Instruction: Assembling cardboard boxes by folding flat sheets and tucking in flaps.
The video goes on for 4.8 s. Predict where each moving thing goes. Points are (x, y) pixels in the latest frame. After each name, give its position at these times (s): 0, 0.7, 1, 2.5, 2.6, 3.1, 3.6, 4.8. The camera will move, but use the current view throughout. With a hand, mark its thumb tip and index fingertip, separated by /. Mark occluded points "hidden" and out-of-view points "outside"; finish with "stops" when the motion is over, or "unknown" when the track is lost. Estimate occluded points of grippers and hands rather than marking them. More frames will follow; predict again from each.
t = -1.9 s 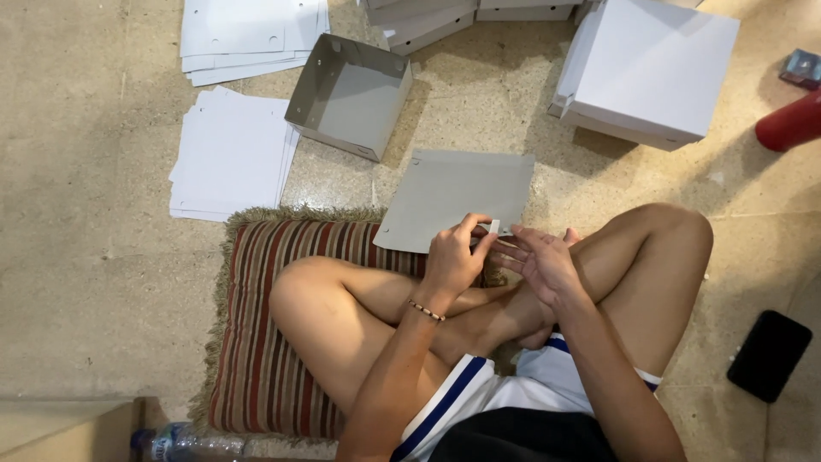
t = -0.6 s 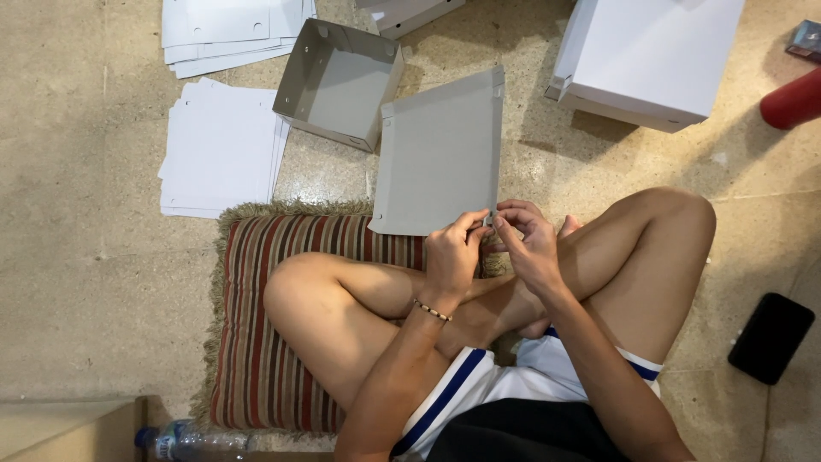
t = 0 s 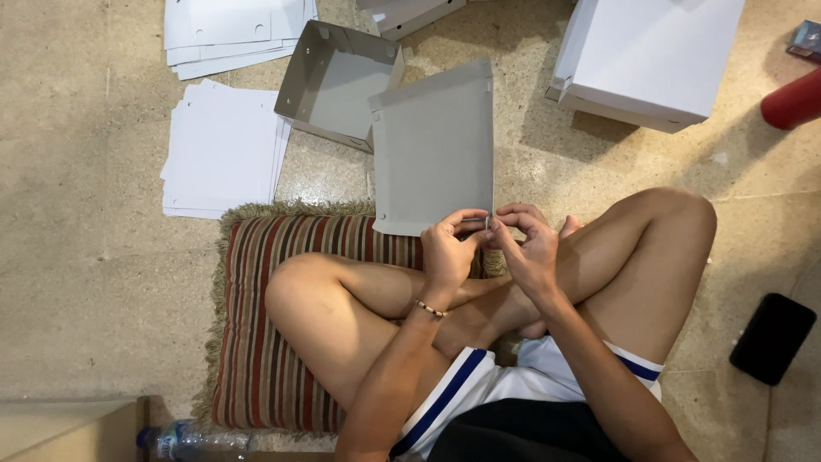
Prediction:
white cardboard box lid with grey inside: (434, 151) (446, 154) (485, 168) (468, 185) (469, 186) (458, 178) (457, 175) (494, 174)
left hand: (495, 233)/(489, 217) (493, 231)/(490, 216) (534, 257)/(524, 253) (537, 196)/(535, 180) (537, 196)/(537, 181) (544, 208)/(552, 187) (568, 232)/(571, 235) (521, 222)/(522, 209)
right hand: (493, 221)/(493, 222) (514, 220)/(491, 224) (563, 145)/(566, 143) (545, 192)/(548, 185) (544, 192)/(548, 184) (539, 218)/(546, 187) (622, 219)/(625, 171) (517, 234)/(534, 205)

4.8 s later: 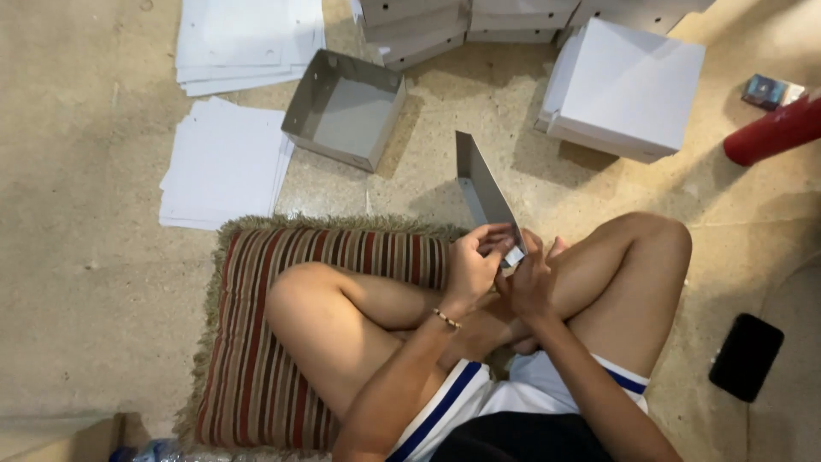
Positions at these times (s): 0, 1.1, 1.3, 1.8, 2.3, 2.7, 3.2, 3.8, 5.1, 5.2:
white cardboard box lid with grey inside: (488, 199) (495, 191) (495, 189) (489, 192) (488, 192) (489, 193) (512, 192) (511, 242) (480, 214) (480, 214)
left hand: (512, 243)/(513, 231) (524, 263)/(521, 252) (528, 268)/(522, 254) (528, 257)/(524, 250) (528, 255)/(524, 246) (525, 251)/(521, 240) (538, 262)/(532, 259) (498, 214)/(496, 212) (502, 224)/(498, 217) (503, 224)/(499, 217)
right hand: (507, 255)/(523, 228) (546, 232)/(541, 232) (547, 234)/(542, 236) (536, 247)/(536, 247) (534, 250)/(535, 247) (530, 253)/(529, 246) (533, 245)/(539, 236) (534, 236)/(528, 217) (502, 224)/(507, 217) (502, 224)/(506, 217)

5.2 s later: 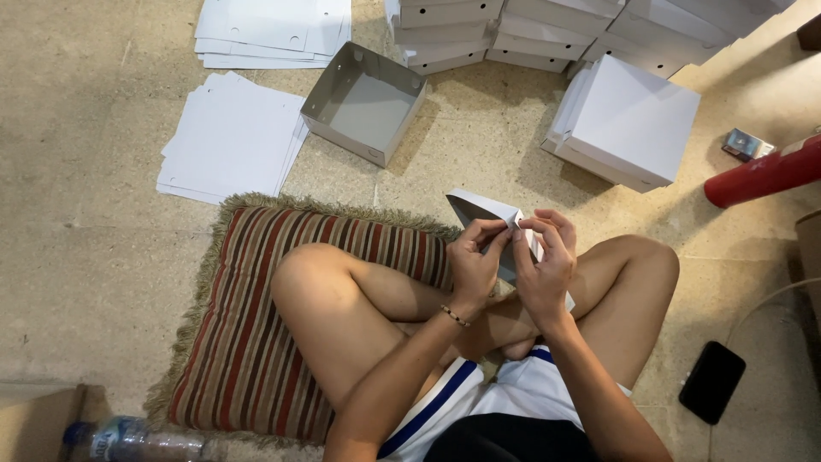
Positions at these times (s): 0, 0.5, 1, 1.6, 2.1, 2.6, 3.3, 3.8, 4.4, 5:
white cardboard box lid with grey inside: (494, 218) (492, 215) (495, 212) (535, 241) (543, 264) (513, 271) (639, 220) (579, 161) (481, 192) (449, 181)
cardboard box base with side holes: (363, 104) (363, 104) (363, 104) (363, 104) (363, 104) (363, 104) (349, 108) (456, 165) (500, 133) (500, 133)
left hand: (513, 230)/(510, 223) (512, 232)/(510, 223) (513, 231)/(511, 224) (463, 198)/(455, 188) (469, 205)/(462, 189) (439, 203)/(438, 193) (389, 163)/(377, 155) (406, 200)/(411, 194) (444, 222)/(415, 180) (424, 213)/(388, 178)
right hand: (515, 229)/(519, 223) (515, 230)/(518, 222) (512, 248)/(510, 221) (598, 250)/(605, 207) (614, 265)/(637, 220) (576, 282)/(598, 225) (643, 235)/(655, 221) (615, 215)/(630, 206) (562, 291)/(571, 265) (696, 370)/(732, 407)

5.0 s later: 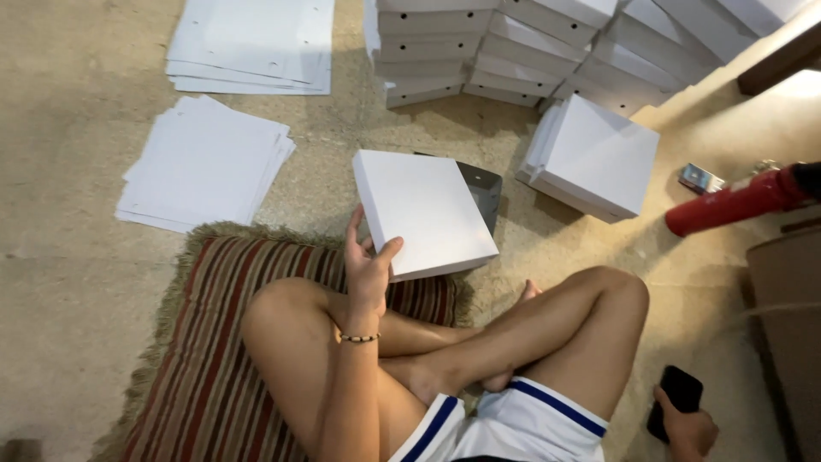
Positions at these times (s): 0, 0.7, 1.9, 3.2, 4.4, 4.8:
white cardboard box lid with grey inside: (423, 213) (416, 209) (422, 201) (448, 201) stops
black smartphone: (675, 402) (759, 332) hidden hidden hidden hidden
left hand: (398, 245)/(363, 208) (390, 244)/(355, 206) (389, 225)/(356, 201) (411, 195)/(390, 183) (406, 199)/(389, 211) (408, 192)/(390, 204)
right hand: (657, 390)/(690, 424) (729, 338)/(791, 338) unknown

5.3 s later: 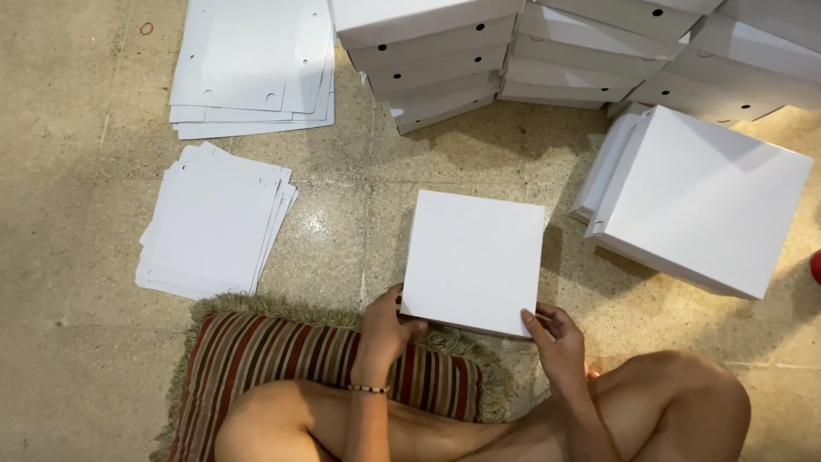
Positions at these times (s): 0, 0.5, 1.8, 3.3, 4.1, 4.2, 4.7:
white cardboard box lid with grey inside: (473, 262) (477, 255) (484, 248) (483, 251) (476, 261) stops
cardboard box base with side holes: hidden hidden (472, 342) (468, 349) (451, 353) (448, 355) (445, 358)
left hand: (426, 332)/(405, 287) (416, 308)/(414, 279) (430, 288)/(417, 290) (425, 291)/(415, 286) (421, 294)/(407, 272) stops
right hand: (527, 318)/(533, 308) (528, 309)/(535, 299) (535, 303)/(548, 302) (529, 310)/(539, 304) (526, 214)/(533, 197) (531, 212)/(532, 197) (535, 210)/(536, 204)

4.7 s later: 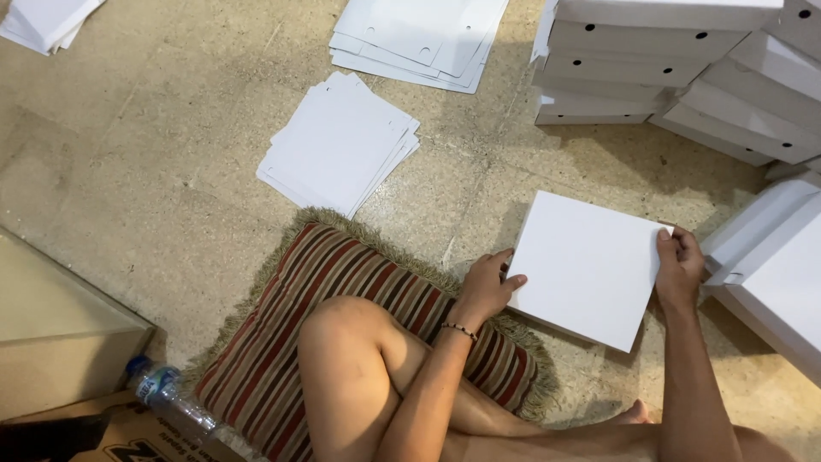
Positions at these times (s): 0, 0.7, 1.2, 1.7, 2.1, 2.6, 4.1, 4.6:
white cardboard box lid with grey inside: (589, 269) (587, 269) (585, 267) (582, 267) (580, 246) (595, 252) outside outside
cardboard box base with side holes: (571, 335) (570, 334) (570, 333) (568, 331) (574, 312) hidden outside outside
left hand: (521, 279)/(510, 252) (522, 279)/(509, 251) (522, 278)/(510, 250) (525, 268)/(515, 267) (522, 257)/(502, 258) (540, 301)/(526, 291) (462, 264)/(439, 236) (393, 202)/(349, 169)
right hand: (665, 235)/(665, 229) (663, 232)/(662, 229) (658, 233)/(659, 231) (659, 240)/(653, 239) (639, 273)/(653, 244) (659, 381)/(675, 319) (618, 346)/(653, 309) (574, 317)/(595, 278)

